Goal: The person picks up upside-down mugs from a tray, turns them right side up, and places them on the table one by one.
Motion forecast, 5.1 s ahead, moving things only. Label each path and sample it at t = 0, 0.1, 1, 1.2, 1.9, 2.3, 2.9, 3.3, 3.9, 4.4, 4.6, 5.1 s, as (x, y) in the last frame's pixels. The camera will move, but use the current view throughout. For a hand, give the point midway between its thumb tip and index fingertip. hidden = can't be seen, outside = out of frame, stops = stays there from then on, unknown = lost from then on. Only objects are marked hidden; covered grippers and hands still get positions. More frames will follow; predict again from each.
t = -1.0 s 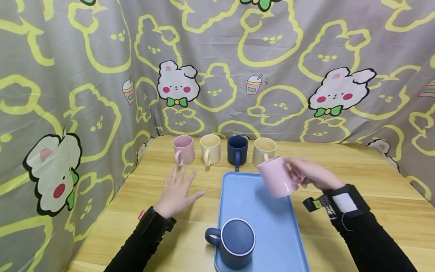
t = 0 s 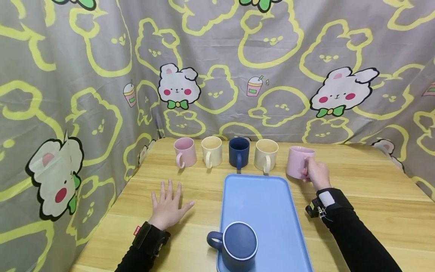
dark blue mug: (239, 246) (239, 246) (239, 246) (239, 246) (239, 246) (239, 246) (239, 246) (238, 246) (242, 245) (240, 248) (235, 249) (240, 237)
right hand: (312, 164) (311, 164) (304, 168) (303, 168) (315, 167) (317, 200) (314, 204) (313, 202) (313, 203) (311, 204) (304, 204) (251, 214)

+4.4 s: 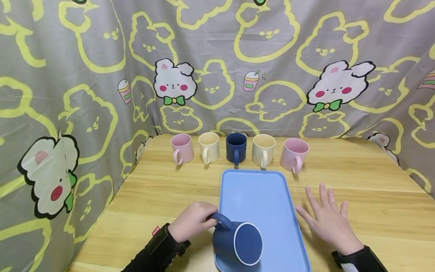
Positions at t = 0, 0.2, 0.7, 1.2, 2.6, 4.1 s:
dark blue mug: (237, 243) (232, 244) (237, 232) (237, 229) (314, 155) (327, 159)
left hand: (220, 221) (221, 218) (234, 213) (246, 216) (195, 200) unknown
right hand: (308, 198) (300, 198) (247, 209) (242, 215) (339, 159) (337, 168)

